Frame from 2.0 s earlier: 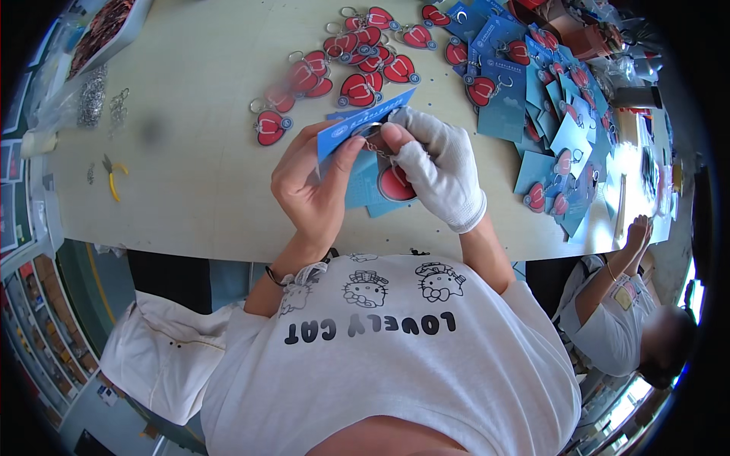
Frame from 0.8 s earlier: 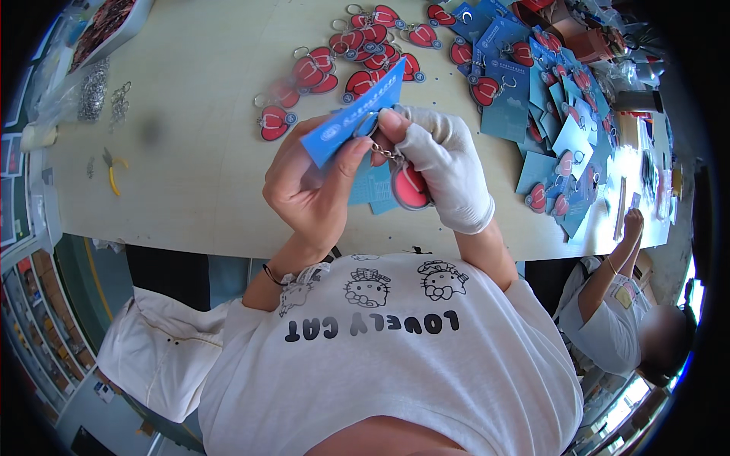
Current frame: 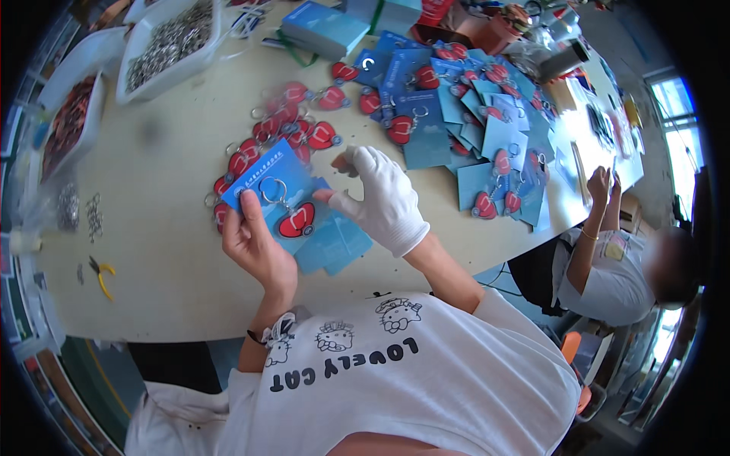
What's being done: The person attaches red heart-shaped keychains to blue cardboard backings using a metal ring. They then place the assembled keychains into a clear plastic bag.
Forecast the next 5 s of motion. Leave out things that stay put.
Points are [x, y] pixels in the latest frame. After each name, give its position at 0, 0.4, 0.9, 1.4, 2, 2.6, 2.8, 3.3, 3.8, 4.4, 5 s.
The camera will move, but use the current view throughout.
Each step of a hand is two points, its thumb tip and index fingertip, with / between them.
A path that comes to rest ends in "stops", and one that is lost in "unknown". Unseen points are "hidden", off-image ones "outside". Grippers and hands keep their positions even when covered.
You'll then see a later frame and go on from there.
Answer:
blue backing card: [277, 192] [417, 114] [444, 111] [471, 109] [471, 109] [471, 109] [471, 109] [471, 109] [471, 109] hidden hidden
red heart keychain: [297, 221] [405, 152] [431, 121] [458, 91] [458, 91] [458, 91] [458, 91] [458, 91] [458, 91] [458, 91] hidden
blue backing card: [322, 237] [322, 237] [322, 237] [322, 237] [322, 237] [307, 220] [301, 218] [274, 216] [260, 220] [248, 219] [497, 84]
red heart keychain: hidden hidden [265, 126] [290, 163] [317, 269] [323, 281] [312, 280] [329, 233] [311, 246] [299, 234] [477, 70]
left hand: [244, 194]/[257, 189] [287, 160]/[267, 139] [271, 129]/[252, 122] [302, 163]/[293, 142] [306, 217]/[277, 190] [313, 206]/[296, 196] [295, 201]/[283, 199] [292, 209]/[285, 195] [281, 206]/[276, 197] [273, 196]/[269, 189] [250, 161]/[229, 148]
right hand: [325, 191]/[340, 161] [441, 115]/[433, 103] [433, 76]/[441, 53] [311, 133]/[294, 128] [307, 244]/[303, 244] [315, 264]/[307, 259] [317, 266]/[307, 262] [317, 199]/[311, 186] [308, 201]/[313, 197] [339, 199]/[346, 172] [518, 70]/[519, 67]

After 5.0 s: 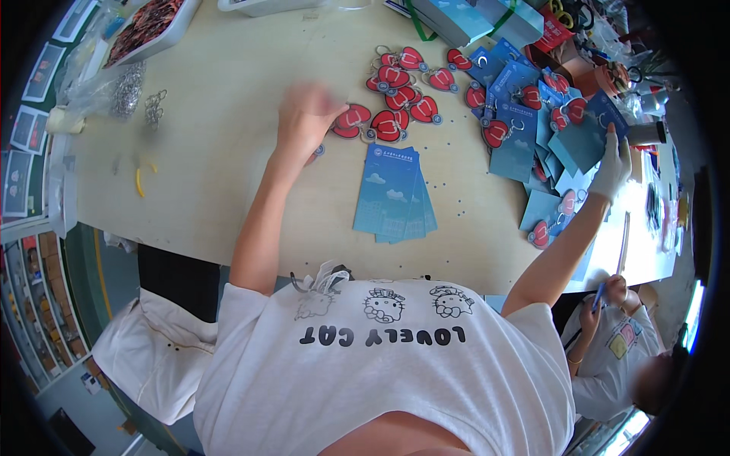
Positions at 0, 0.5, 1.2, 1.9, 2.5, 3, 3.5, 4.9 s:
blue backing card: [386, 190] [386, 190] [390, 188] [390, 183] [411, 151] [400, 154] [391, 150] hidden
red heart keychain: [319, 103] [328, 89] [434, 216] [403, 214] [416, 198] [428, 183] [411, 191] hidden
bunch of red heart keychains: [399, 91] [399, 91] [399, 91] [399, 91] [399, 91] [399, 91] [399, 91] [351, 95]
left hand: [344, 108]/[327, 88] [342, 85]/[330, 85] [392, 188]/[368, 156] [388, 162]/[372, 153] [402, 152]/[403, 138] [395, 149]/[397, 136] [381, 145]/[373, 138] [362, 98]/[379, 77]
right hand: [611, 127]/[612, 125] [455, 116]/[443, 110] [443, 174]/[427, 178] [403, 204]/[393, 207] [427, 149]/[431, 140] [425, 148]/[434, 130] [406, 158]/[421, 139] [565, 106]/[589, 90]

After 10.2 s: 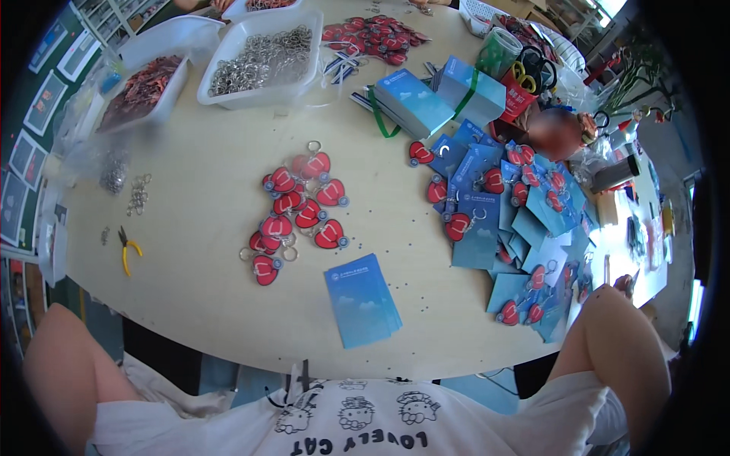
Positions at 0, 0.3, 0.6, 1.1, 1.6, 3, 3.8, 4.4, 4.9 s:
blue backing card: [360, 301] [360, 301] [360, 301] [360, 301] [360, 301] [352, 274] [363, 274] [412, 233] [498, 159]
red heart keychain: hidden hidden [388, 233] [373, 276] [405, 272] [379, 290] [388, 291] [436, 263] hidden

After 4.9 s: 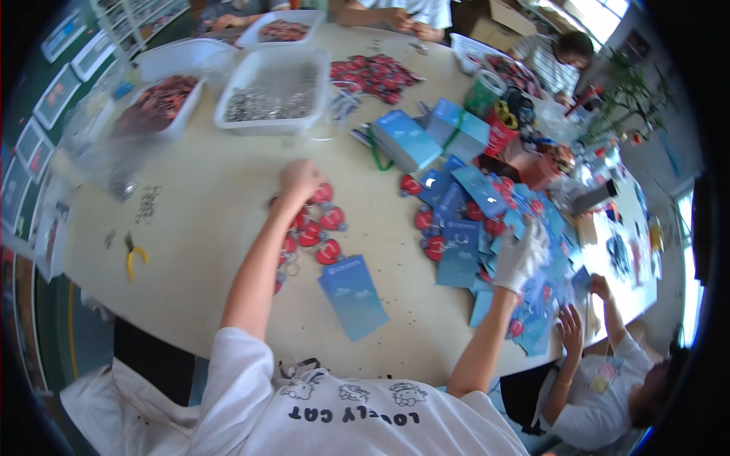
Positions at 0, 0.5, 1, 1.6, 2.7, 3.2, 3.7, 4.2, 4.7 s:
blue backing card: [479, 190] [479, 190] [479, 190] [479, 190] [479, 190] [478, 187] [515, 181] [504, 225] [504, 225]
red heart keychain: hidden hidden hidden hidden hidden hidden [520, 190] [497, 227] [497, 227]
blue backing card: [352, 296] [352, 296] [354, 287] [367, 284] [377, 269] [463, 260] [465, 246] [452, 255] [452, 255]
red heart keychain: hidden [408, 265] [398, 285] [388, 304] [385, 284] [458, 281] [458, 264] [446, 270] [446, 270]
left hand: [320, 177]/[311, 176] [403, 241]/[396, 233] [347, 290]/[329, 257] [356, 273]/[359, 267] [364, 258]/[367, 256] [462, 241]/[461, 243] [470, 223]/[466, 209] [303, 182]/[294, 169] [333, 249]/[323, 231]
right hand: [512, 228]/[524, 215] [409, 261]/[424, 241] [365, 310]/[364, 309] [382, 275]/[384, 281] [404, 271]/[415, 252] [495, 214]/[486, 194] [546, 170]/[541, 154] [529, 205]/[532, 189] [346, 179]/[351, 176]

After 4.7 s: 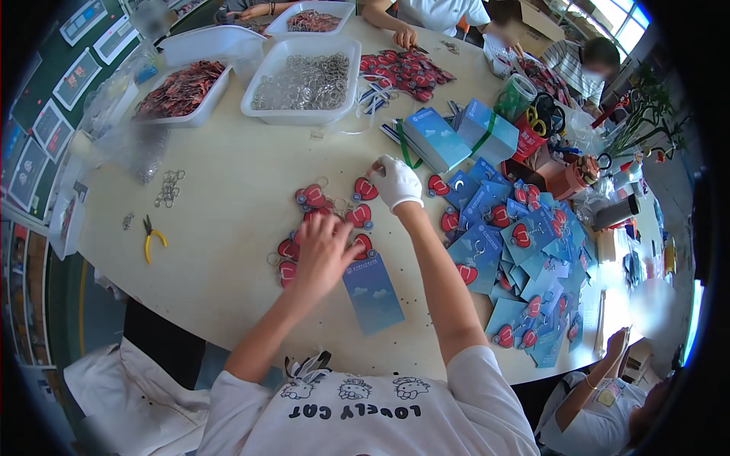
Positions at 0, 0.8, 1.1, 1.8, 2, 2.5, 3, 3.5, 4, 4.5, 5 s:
blue backing card: [372, 293] [384, 304] [391, 268] [385, 266] [382, 265] [378, 270] [398, 266] hidden hidden hidden hidden
red heart keychain: [365, 188] [422, 287] [408, 281] [413, 277] [407, 283] [400, 281] [416, 278] hidden hidden hidden hidden
small stack of blue cards: hidden hidden hidden hidden hidden hidden hidden hidden [433, 129] [445, 123] [394, 274]
left hand: [356, 245]/[347, 226] [369, 284]/[355, 266] [368, 242]/[363, 226] [388, 246]/[381, 235] [383, 244]/[378, 231] [378, 232]/[380, 229] [395, 228]/[400, 225] [399, 227]/[397, 210] [351, 253]/[354, 221] [350, 243]/[351, 211] [333, 192]/[324, 183]
right hand: [374, 175]/[379, 172] [434, 245]/[422, 242] [409, 262]/[415, 257] [415, 245]/[428, 228] [412, 246]/[416, 220] [405, 248]/[405, 237] [412, 253]/[422, 241] [545, 211]/[560, 207] [432, 153]/[460, 134] [440, 154]/[473, 132] [386, 298]/[424, 275]

